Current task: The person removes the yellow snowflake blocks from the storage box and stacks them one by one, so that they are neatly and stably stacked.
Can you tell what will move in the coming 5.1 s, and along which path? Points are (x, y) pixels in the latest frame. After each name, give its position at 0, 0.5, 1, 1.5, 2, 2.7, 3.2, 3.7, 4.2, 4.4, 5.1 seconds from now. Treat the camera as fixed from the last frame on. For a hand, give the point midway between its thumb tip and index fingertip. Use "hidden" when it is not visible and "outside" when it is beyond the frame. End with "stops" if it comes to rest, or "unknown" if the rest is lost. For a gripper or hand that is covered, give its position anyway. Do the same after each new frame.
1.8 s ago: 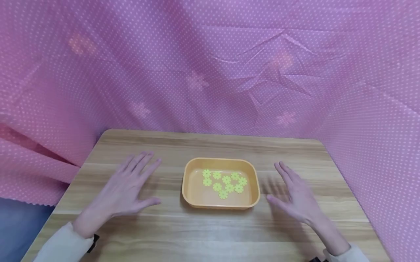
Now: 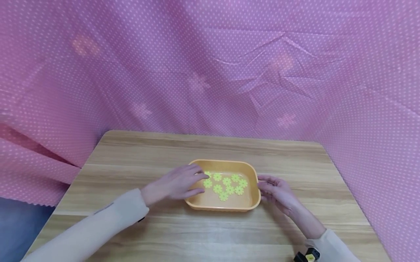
yellow snowflake block: (208, 184) (208, 184) (208, 183) (209, 184) (208, 186) (209, 187) (209, 188) (209, 187) (207, 182) (206, 181) (201, 171)
left hand: (204, 184) (206, 183) (208, 184) (208, 185) (207, 186) (205, 189) (205, 189) (206, 187) (205, 179) (205, 178) (199, 169)

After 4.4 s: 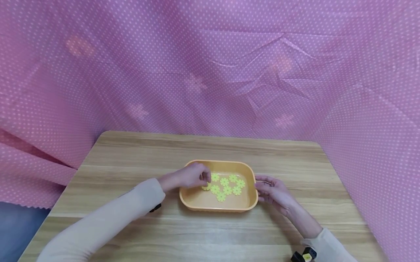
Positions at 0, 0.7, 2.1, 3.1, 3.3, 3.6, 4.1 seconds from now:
yellow snowflake block: (206, 186) (200, 177) (159, 177) (156, 183) stops
left hand: (205, 183) (198, 174) (156, 175) (153, 180) (153, 180) (154, 180) (158, 174)

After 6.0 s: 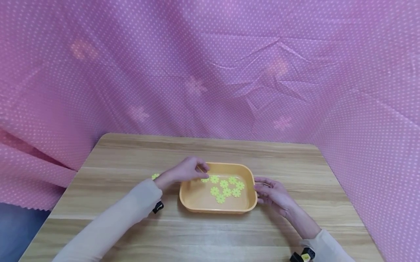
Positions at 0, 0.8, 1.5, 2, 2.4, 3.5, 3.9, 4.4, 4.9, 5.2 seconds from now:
yellow snowflake block: (205, 180) (205, 180) (208, 184) (208, 186) (207, 189) (208, 187) (206, 185) (195, 174) (176, 171) (164, 170)
left hand: (206, 174) (207, 179) (206, 183) (205, 188) (204, 190) (204, 185) (202, 182) (192, 172) (172, 169) (161, 168)

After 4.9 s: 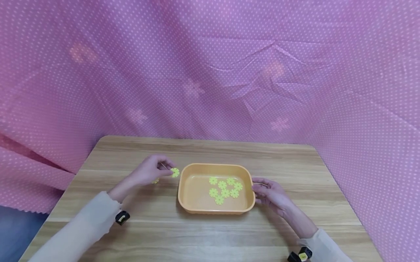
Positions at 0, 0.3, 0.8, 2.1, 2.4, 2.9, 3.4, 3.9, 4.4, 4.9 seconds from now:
yellow snowflake block: (175, 172) (163, 171) (156, 176) (155, 177) stops
left hand: (171, 170) (160, 170) (152, 175) (151, 176) (151, 177) (151, 177) (152, 174) (168, 170) (187, 174) (202, 180)

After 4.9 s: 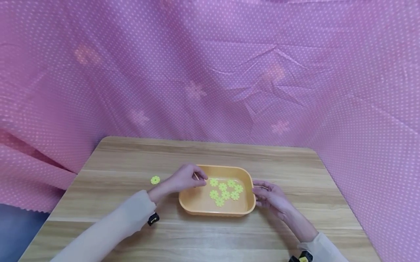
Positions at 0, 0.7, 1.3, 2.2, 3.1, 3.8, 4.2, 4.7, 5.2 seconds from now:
yellow snowflake block: (214, 194) (214, 194) (214, 194) (214, 196) (212, 196) (208, 184) (203, 181) (191, 175) (179, 170)
left hand: (203, 181) (209, 190) (211, 194) (210, 196) (208, 194) (204, 182) (199, 179) (187, 172) (175, 168)

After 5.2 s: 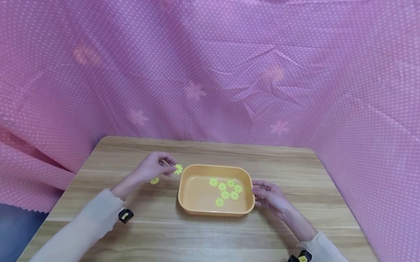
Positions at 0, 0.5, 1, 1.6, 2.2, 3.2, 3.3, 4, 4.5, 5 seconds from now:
yellow snowflake block: (178, 169) (163, 171) (155, 177) (155, 181) (154, 177) (155, 175) (155, 175) (155, 181) (155, 181) hidden
left hand: (174, 167) (160, 169) (151, 176) (151, 180) (150, 176) (151, 174) (151, 174) (150, 179) (156, 168) (176, 170)

